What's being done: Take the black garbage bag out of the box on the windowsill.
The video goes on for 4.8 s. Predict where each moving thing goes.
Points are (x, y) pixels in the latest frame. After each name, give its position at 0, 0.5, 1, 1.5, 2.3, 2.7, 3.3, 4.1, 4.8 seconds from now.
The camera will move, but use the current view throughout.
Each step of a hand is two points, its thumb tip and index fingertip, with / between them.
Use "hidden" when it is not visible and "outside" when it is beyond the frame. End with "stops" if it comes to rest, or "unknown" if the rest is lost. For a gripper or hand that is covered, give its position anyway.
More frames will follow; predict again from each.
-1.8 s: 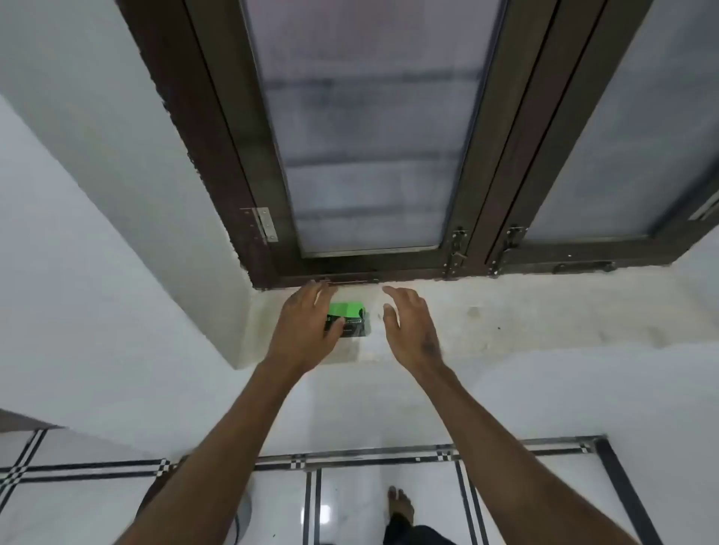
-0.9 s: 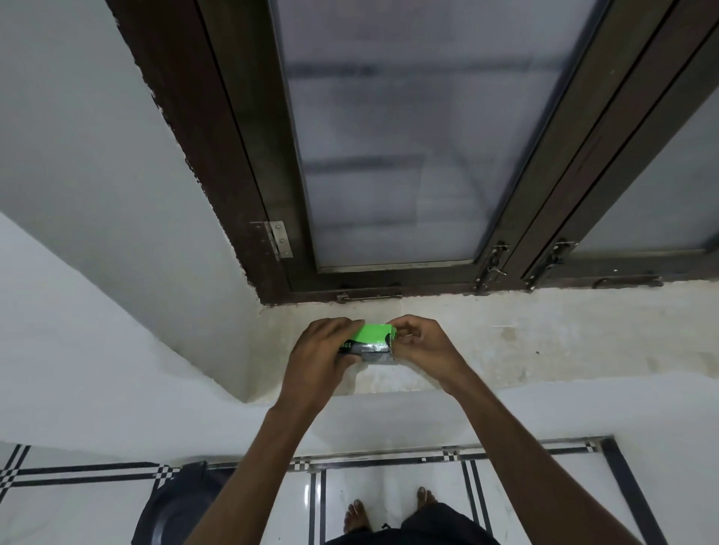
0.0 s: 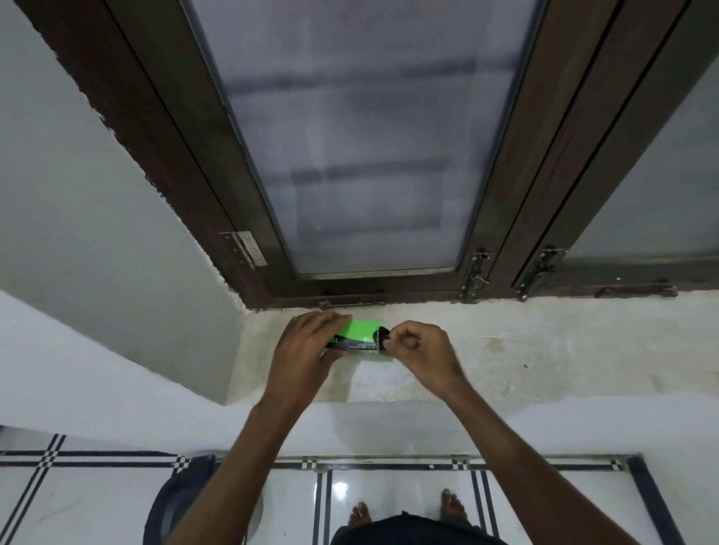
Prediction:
green and black garbage bag box: (345, 335) (314, 344) stops
roll of black garbage bags: (382, 338) (435, 348) (470, 349) (467, 351) (488, 343) (516, 350) (485, 354) (480, 355) (478, 351)
black garbage bag: hidden hidden (505, 343) (559, 333) (619, 332) (673, 323) (649, 331) (649, 337) (645, 331)
left hand: (341, 355)/(343, 318) (389, 372)/(388, 371) (460, 342)/(473, 344) (490, 326)/(490, 331) (519, 331)/(511, 331) (540, 339)/(534, 338) (497, 335)/(499, 339) (501, 336)/(500, 331) (492, 335)/(503, 328)
right hand: (389, 345)/(391, 346) (473, 361)/(478, 365) (491, 340)/(488, 350) (615, 307)/(595, 296) (710, 319)/outside (535, 320)/(522, 314) (567, 328)/(582, 330) (575, 334)/(563, 316) (520, 327)/(529, 336)

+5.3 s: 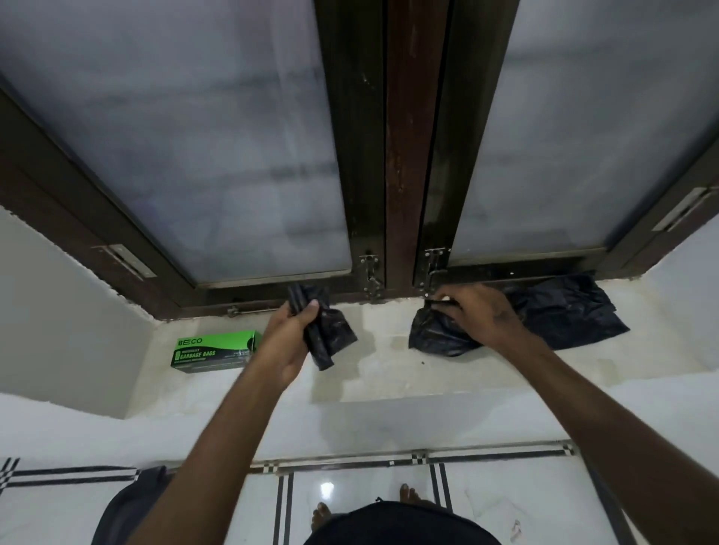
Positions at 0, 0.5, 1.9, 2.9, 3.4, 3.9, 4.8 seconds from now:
roll of black garbage bags: (311, 327) (332, 339) (276, 346) (248, 339) hidden hidden hidden
black garbage bag: (522, 317) (499, 322) (444, 336) (444, 336) (444, 336) (444, 336) (485, 340)
left hand: (316, 303)/(320, 295) (330, 318)/(333, 309) (234, 372)/(231, 335) (223, 362)/(214, 328) (227, 369)/(218, 332) (228, 375)/(222, 338) (390, 389)/(400, 378)
right hand: (434, 306)/(436, 299) (395, 311)/(417, 295) (301, 344)/(298, 336) (268, 323)/(257, 325) (247, 341)/(251, 325) (254, 356)/(251, 333) (590, 308)/(599, 309)

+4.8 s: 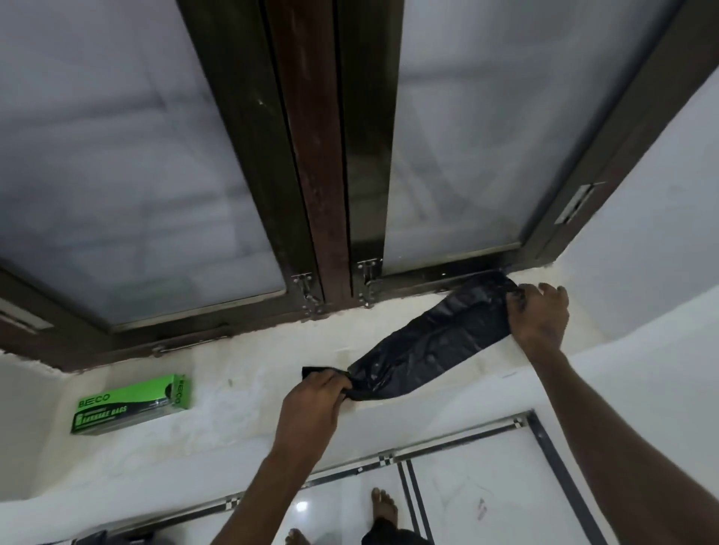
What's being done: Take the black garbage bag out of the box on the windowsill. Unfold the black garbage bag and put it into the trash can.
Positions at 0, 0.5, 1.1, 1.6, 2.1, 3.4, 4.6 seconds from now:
black garbage bag: (427, 343) (360, 469) outside hidden hidden outside outside
left hand: (342, 407)/(350, 394) (326, 524)/(322, 478) outside outside unknown
right hand: (515, 298)/(524, 298) (456, 408)/(471, 408) outside outside unknown

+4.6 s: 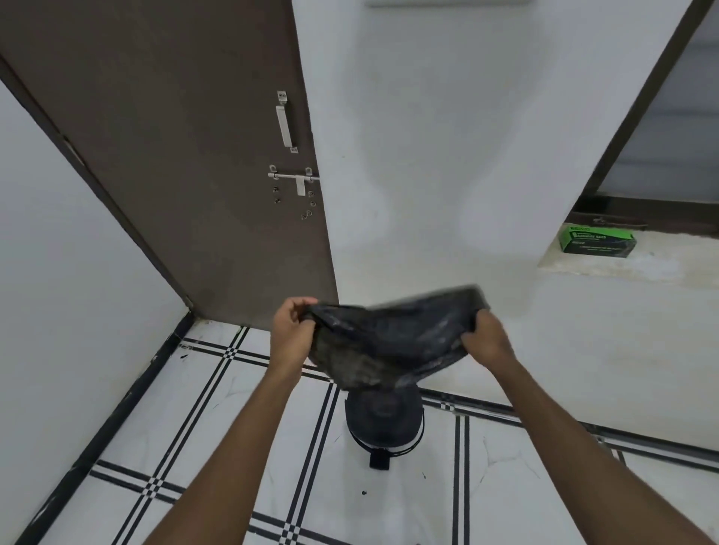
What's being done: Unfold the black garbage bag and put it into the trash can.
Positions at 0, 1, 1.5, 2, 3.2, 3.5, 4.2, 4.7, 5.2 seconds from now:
black garbage bag: (391, 339) (357, 411) (337, 425) (344, 408) (378, 404) (381, 393) (384, 395) (380, 397) (381, 405)
left hand: (309, 327)/(318, 307) (276, 395)/(275, 407) (266, 384)/(261, 380) (276, 396)/(278, 394) (340, 391)/(346, 392) (346, 390)/(355, 377) (346, 385)/(348, 398) (340, 408)/(344, 403) (345, 430)/(342, 419)
right hand: (472, 336)/(471, 326) (439, 428)/(442, 413) (420, 419)/(411, 413) (404, 421)/(404, 387) (419, 397)/(413, 400) (416, 400)/(412, 385) (424, 413)/(419, 411) (423, 428)/(424, 422) (421, 439)/(418, 426)

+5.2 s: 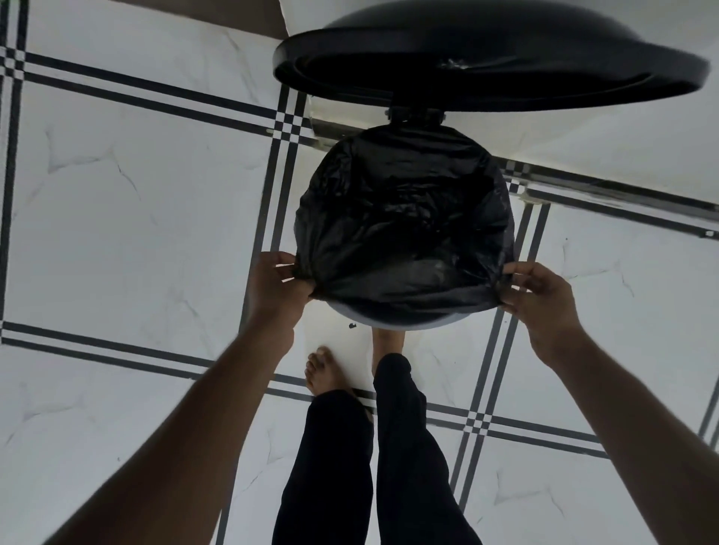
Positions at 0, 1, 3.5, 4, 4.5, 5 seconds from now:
black garbage bag: (404, 221) (406, 225) (391, 261) (413, 230) (405, 226) (407, 226)
left hand: (310, 287)/(300, 264) (324, 290)/(323, 284) (317, 264)/(306, 263) (338, 194)/(323, 186) (303, 169)/(323, 164) (321, 326)/(315, 311)
right hand: (496, 296)/(499, 273) (490, 301)/(479, 286) (415, 234)/(399, 220) (455, 193)/(470, 136) (470, 135)/(454, 147) (477, 125)/(456, 134)

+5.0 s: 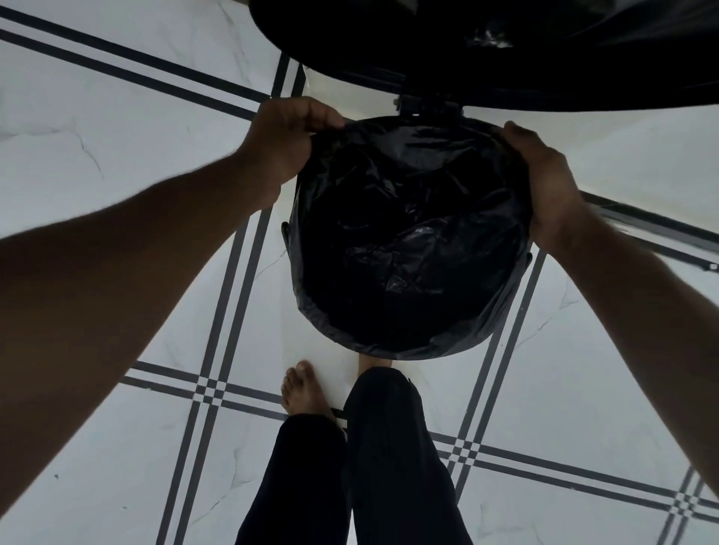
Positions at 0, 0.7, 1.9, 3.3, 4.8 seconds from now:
left hand: (302, 339)/(297, 321) (299, 359)/(285, 346) (349, 133)/(354, 142) (305, 305)/(322, 309) (271, 299)/(327, 303)
right hand: (505, 126)/(475, 136) (536, 167)/(526, 176) (393, 242)/(388, 211) (505, 307)/(514, 310) (518, 310)/(505, 313)

